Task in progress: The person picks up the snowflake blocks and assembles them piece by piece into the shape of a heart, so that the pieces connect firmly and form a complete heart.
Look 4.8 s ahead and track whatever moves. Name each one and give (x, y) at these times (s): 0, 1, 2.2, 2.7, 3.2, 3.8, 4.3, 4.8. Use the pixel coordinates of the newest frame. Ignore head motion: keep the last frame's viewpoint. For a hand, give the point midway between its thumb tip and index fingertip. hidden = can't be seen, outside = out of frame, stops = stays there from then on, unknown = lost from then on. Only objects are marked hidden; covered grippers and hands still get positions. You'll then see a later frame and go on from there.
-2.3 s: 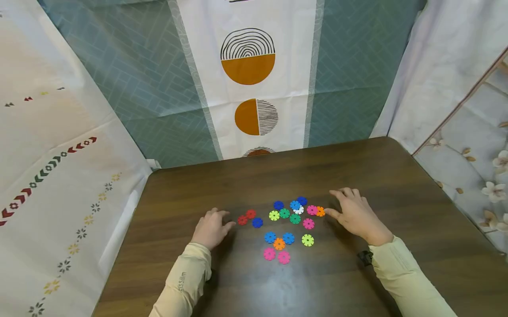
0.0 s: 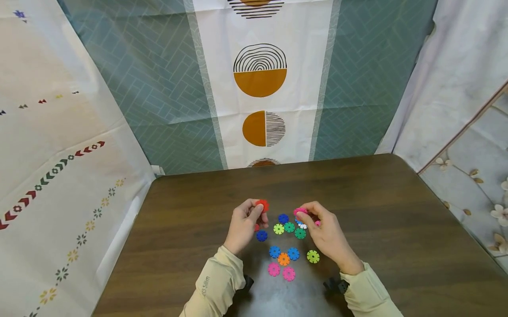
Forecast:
red snowflake block: (262, 206) (272, 211) (276, 214) (277, 212) (271, 207) (263, 208) (265, 208) (269, 211)
pink snowflake block: (301, 211) (281, 216) (280, 218) (283, 217) (272, 216) (264, 217) (265, 217) (269, 218)
pink snowflake block: (317, 223) (317, 223) (317, 223) (317, 223) (317, 223) (317, 223) (318, 219) (303, 211)
left hand: (262, 208) (269, 208) (276, 211) (278, 211) (269, 209) (262, 207) (264, 208) (268, 210)
right hand: (296, 216) (278, 223) (279, 225) (282, 223) (302, 234) (318, 224) (317, 224) (300, 215)

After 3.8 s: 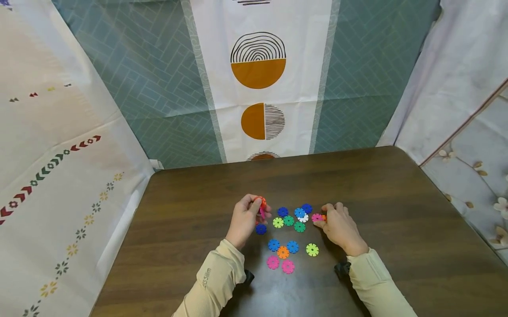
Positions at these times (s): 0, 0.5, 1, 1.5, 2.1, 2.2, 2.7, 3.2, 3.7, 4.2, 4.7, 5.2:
red snowflake block: (261, 203) (263, 203) (267, 206) (270, 207) (272, 207) (271, 208) (273, 208) (275, 206) (269, 203) (266, 201) (265, 201) (262, 203)
pink snowflake block: (263, 212) (263, 212) (267, 213) (270, 215) (270, 215) (270, 216) (272, 216) (274, 213) (274, 209) (276, 206) stops
pink snowflake block: (317, 217) (317, 214) (302, 206) (285, 206) (279, 206) (279, 206) (278, 207) (281, 204) (276, 197) (268, 193) (264, 193) (263, 196)
left hand: (261, 202) (262, 203) (267, 205) (269, 205) (270, 204) (270, 205) (272, 204) (274, 203) (270, 203) (263, 203) (263, 196) (264, 205)
right hand: (317, 218) (317, 218) (299, 210) (283, 210) (277, 211) (277, 211) (277, 212) (279, 208) (295, 204) (328, 227) (326, 222) (326, 221)

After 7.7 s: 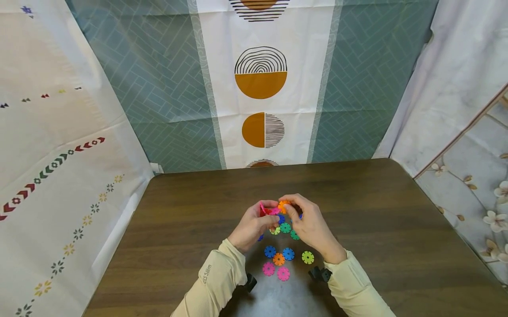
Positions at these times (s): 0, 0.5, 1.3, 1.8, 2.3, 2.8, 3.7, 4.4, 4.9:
red snowflake block: (264, 212) (267, 214) (272, 217) (267, 220) (261, 218) (261, 220) (260, 223) (260, 222) (265, 223)
orange snowflake block: (283, 206) (284, 206) (286, 204) (279, 206) (273, 203) (272, 204) stops
brown snowflake block: hidden hidden hidden hidden (334, 238) (334, 238) (333, 231) (327, 227) (296, 212)
left hand: (276, 210) (277, 207) (277, 203) (275, 203) (268, 201) (266, 202) (267, 201) stops
right hand: (279, 206) (280, 205) (283, 201) (287, 204) (312, 224) (328, 244) (328, 235) (322, 230) (294, 217)

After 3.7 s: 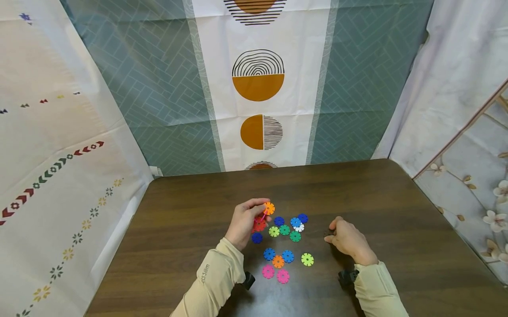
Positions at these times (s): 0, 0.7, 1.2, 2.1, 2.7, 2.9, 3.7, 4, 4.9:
red snowflake block: (259, 225) (259, 224) (263, 225) (266, 226) (267, 226) (269, 226) (264, 228) stops
brown snowflake block: (332, 232) (326, 228) (294, 214) (284, 213) (284, 211) (284, 211) (279, 211) stops
right hand: (327, 236) (321, 231) (292, 219) (279, 219) (280, 217) (281, 216) (300, 226) (302, 230) (297, 227)

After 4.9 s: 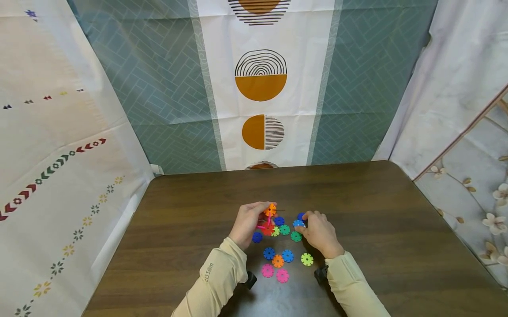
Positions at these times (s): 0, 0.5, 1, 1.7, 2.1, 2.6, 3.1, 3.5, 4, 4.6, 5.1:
light blue snowflake block: (298, 224) (300, 220) (292, 209) (289, 211) (289, 211) (288, 211) (288, 211) (289, 210) (290, 212) (283, 205) (280, 205)
left hand: (270, 204) (271, 204) (269, 205) (270, 205) (272, 205) (272, 205) (274, 205) (274, 204) (282, 209) (274, 204) (272, 203)
right hand: (298, 227) (297, 221) (291, 210) (286, 208) (286, 209) (285, 209) (285, 208) (285, 208) (287, 206) (302, 258) (302, 254)

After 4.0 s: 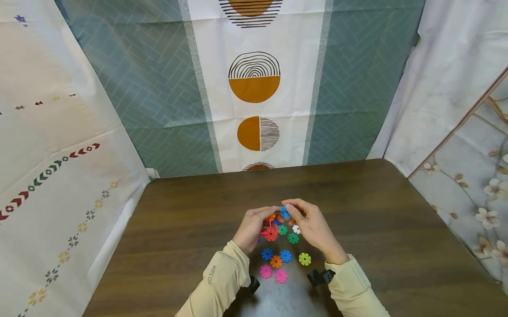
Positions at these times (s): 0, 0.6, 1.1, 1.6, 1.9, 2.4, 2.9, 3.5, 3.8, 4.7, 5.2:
red snowflake block: (271, 233) (266, 229) (264, 230) (263, 230) (263, 231) (265, 233) (265, 235) (263, 237) (264, 237) (260, 236) (260, 236)
pink snowflake block: (270, 225) (265, 221) (262, 222) (261, 222) (262, 223) (262, 225) (262, 228) (260, 229) (261, 230) (257, 229) (255, 229)
pink snowflake block: (264, 233) (259, 230) (256, 232) (254, 232) (255, 233) (255, 236) (255, 237) (252, 240) stops
orange snowflake block: (271, 217) (264, 213) (261, 214) (259, 214) (260, 215) (260, 218) (262, 220) (260, 222) (261, 222) (256, 221) (254, 221)
brown snowflake block: (279, 212) (271, 208) (268, 209) (266, 209) (267, 210) hidden hidden hidden hidden hidden hidden
light blue snowflake block: (286, 212) (279, 206) (276, 205) (273, 205) (275, 207) (275, 209) (274, 210) (273, 211) (274, 211) (268, 210) (265, 210)
lime yellow snowflake block: (305, 259) (303, 256) (303, 250) (293, 227) (287, 212) (284, 212) (283, 212) (279, 212) (281, 212) (276, 211) (273, 210)
left hand: (277, 209) (270, 205) (267, 204) (264, 204) (265, 205) (267, 206) (271, 210) (269, 212) (271, 212) (265, 209) (262, 208)
right hand: (283, 206) (299, 258) (299, 254) (290, 230) (287, 216) (285, 216) (282, 217) (280, 219) (280, 217) (289, 240) (291, 240)

